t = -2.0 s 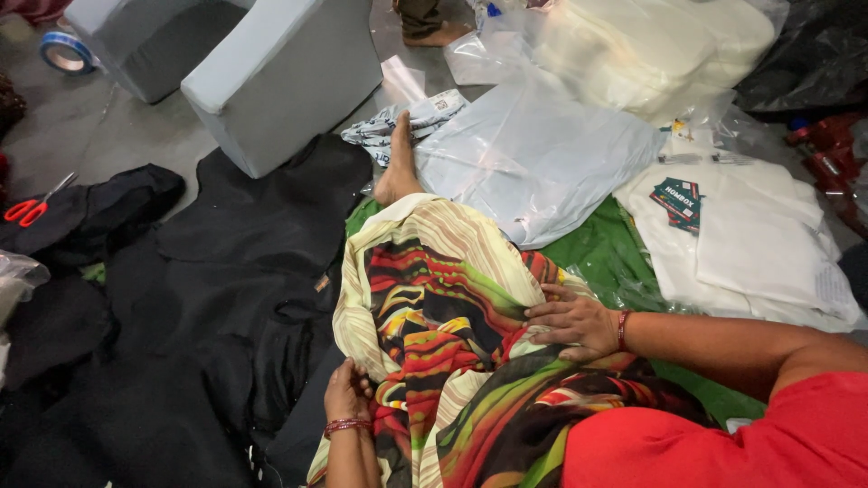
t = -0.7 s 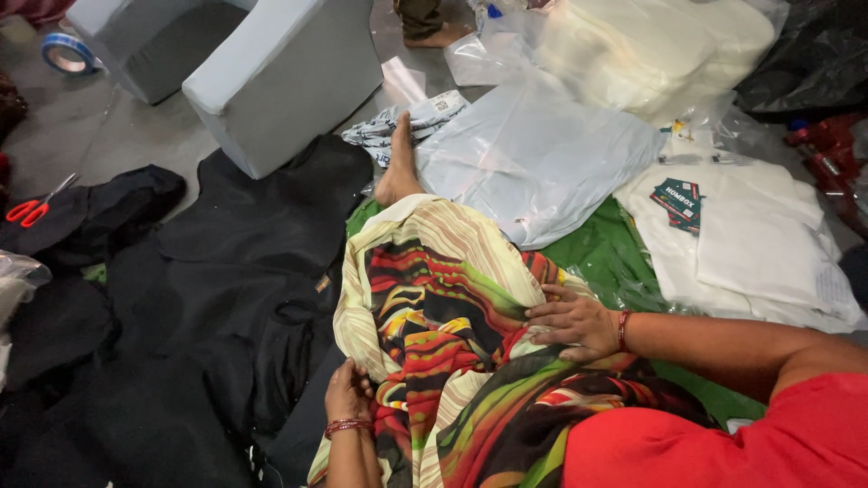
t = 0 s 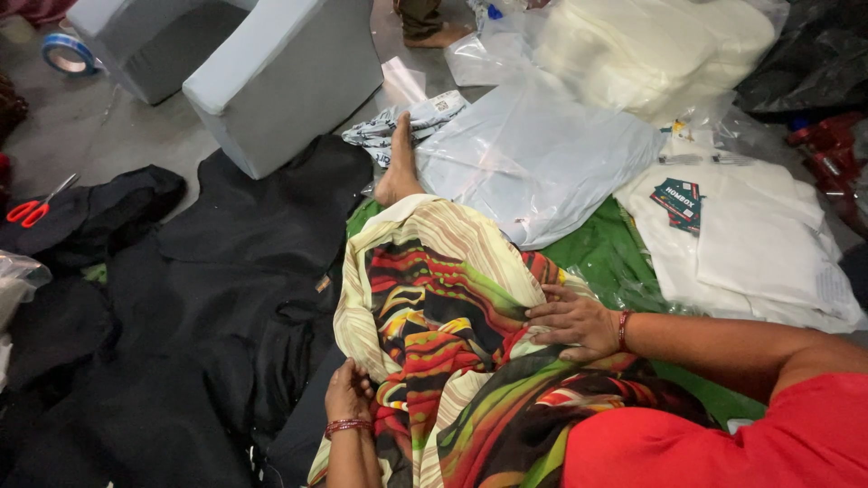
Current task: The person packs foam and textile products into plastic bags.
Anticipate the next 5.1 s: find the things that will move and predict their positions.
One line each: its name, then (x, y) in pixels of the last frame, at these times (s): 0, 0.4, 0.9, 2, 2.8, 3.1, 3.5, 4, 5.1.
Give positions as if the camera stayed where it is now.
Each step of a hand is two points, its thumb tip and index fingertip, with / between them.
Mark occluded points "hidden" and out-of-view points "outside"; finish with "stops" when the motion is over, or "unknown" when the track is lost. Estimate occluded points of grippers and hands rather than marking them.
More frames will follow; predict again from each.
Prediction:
left hand: (348, 359)/(353, 367) (348, 358)/(354, 367) (349, 359)/(353, 367) (356, 364)/(356, 365) (361, 373)/(358, 364) (357, 369)/(356, 364) (358, 369)/(356, 364) (344, 361)/(352, 358) (349, 360)/(353, 360)

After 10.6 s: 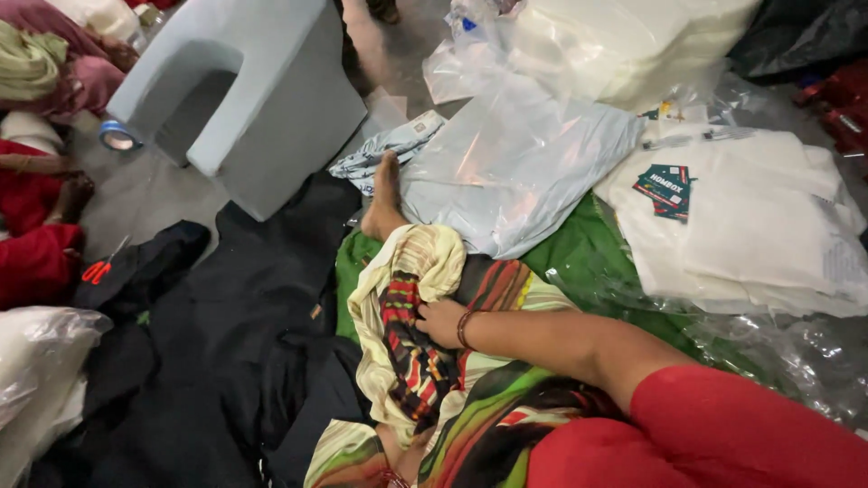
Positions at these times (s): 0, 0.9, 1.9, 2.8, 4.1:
left hand: (435, 486)/(437, 463) (450, 457)/(451, 439) (435, 449)/(436, 434) stops
right hand: (432, 336)/(423, 328) (427, 381)/(403, 345) (420, 373)/(426, 360) (420, 372)/(433, 351) (422, 378)/(403, 351)

